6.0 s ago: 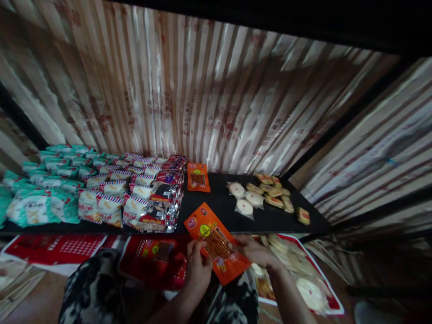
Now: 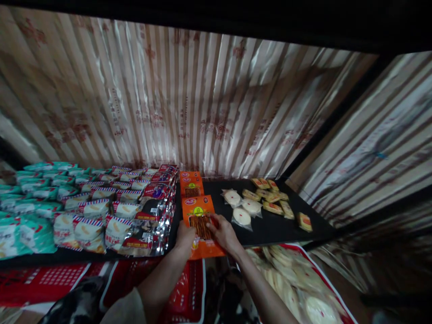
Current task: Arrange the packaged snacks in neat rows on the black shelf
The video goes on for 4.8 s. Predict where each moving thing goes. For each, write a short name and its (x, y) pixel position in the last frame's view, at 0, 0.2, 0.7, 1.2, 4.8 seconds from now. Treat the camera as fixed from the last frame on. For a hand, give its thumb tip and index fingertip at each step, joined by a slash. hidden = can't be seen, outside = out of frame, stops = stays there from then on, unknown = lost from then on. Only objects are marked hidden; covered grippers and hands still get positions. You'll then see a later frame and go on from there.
orange spicy strip packet: (202, 226) (197, 206) (193, 201) (194, 201) (192, 188)
left hand: (196, 227)/(194, 220) (191, 208)/(186, 202) (190, 201)/(183, 194) (190, 201)/(185, 195) (171, 316)/(176, 313)
right hand: (209, 224)/(206, 216) (204, 205)/(203, 199) (200, 197)/(199, 193) (201, 197)/(200, 193) (192, 297)/(190, 287)

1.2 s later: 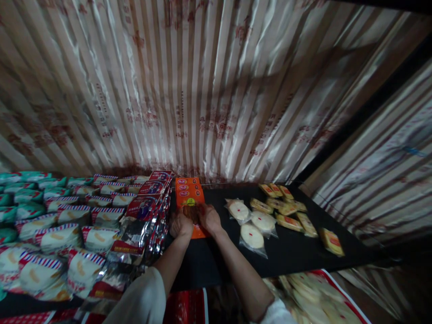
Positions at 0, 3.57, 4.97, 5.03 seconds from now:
orange spicy strip packet: (192, 214) (190, 198) stops
orange spicy strip packet: hidden outside (194, 224) (193, 224)
left hand: (186, 217)/(181, 208) outside (186, 231)/(181, 220) (185, 230)/(180, 220)
right hand: (199, 212)/(199, 205) outside (206, 216)/(207, 209) (205, 216)/(207, 209)

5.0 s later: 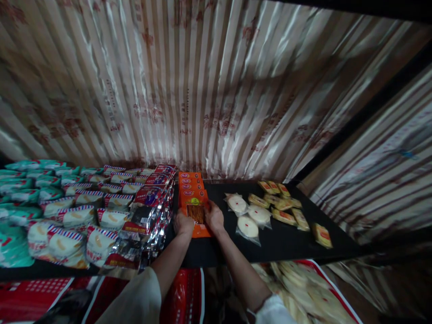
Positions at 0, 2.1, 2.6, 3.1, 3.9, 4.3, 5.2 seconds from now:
orange spicy strip packet: hidden hidden hidden outside outside (198, 263) (195, 223)

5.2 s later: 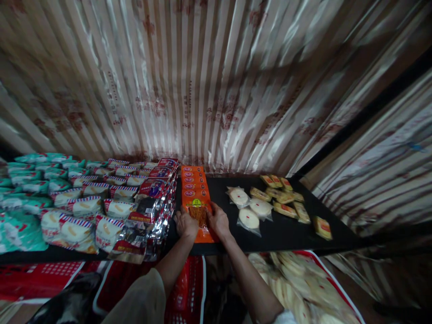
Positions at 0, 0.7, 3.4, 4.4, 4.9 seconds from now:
orange spicy strip packet: (198, 215) (197, 213) (183, 223) stops
orange spicy strip packet: hidden hidden (151, 320) (198, 269) (199, 231)
right hand: (208, 209)/(210, 202) (208, 209)/(210, 202) (161, 296)/(160, 303) (214, 252)/(216, 234) (213, 226)/(213, 215)

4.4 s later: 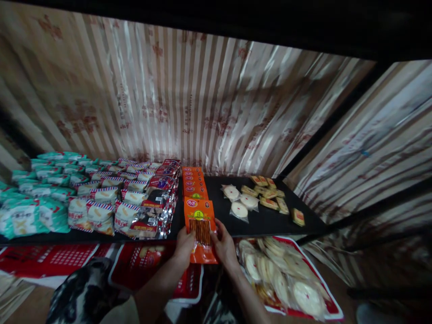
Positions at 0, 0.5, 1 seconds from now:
orange spicy strip packet: (201, 231) (199, 215) (199, 215)
left hand: (194, 231)/(197, 228) (192, 215)/(192, 215) (191, 215)/(187, 211)
right hand: (212, 231)/(213, 219) (210, 214)/(210, 206) (210, 214)/(211, 207)

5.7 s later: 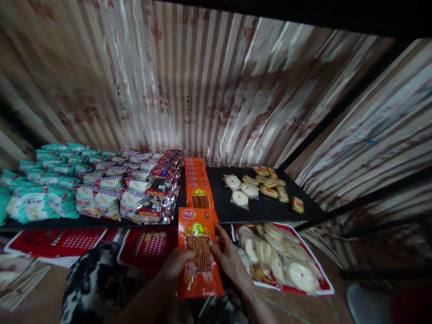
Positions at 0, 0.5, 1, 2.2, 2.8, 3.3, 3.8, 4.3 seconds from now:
orange spicy strip packet: (200, 196) (200, 196) (200, 196) (200, 196) (206, 175) (203, 174) (196, 172) hidden
orange spicy strip packet: (199, 252) (205, 213) (203, 211) (202, 209) (203, 208) (200, 207) (193, 205) (192, 204)
left hand: (197, 253)/(202, 248) (198, 215)/(197, 208) (195, 213)/(189, 204) (209, 202)/(208, 197) (218, 211)/(213, 196) (217, 211)/(213, 197) (211, 209)/(207, 196) (209, 208)/(204, 197)
right hand: (211, 240)/(212, 223) (214, 207)/(213, 200) (212, 204)/(211, 198) (212, 205)/(209, 200) (211, 171)/(208, 169) (208, 170)/(202, 173) (202, 169)/(199, 171) (187, 172)/(186, 166)

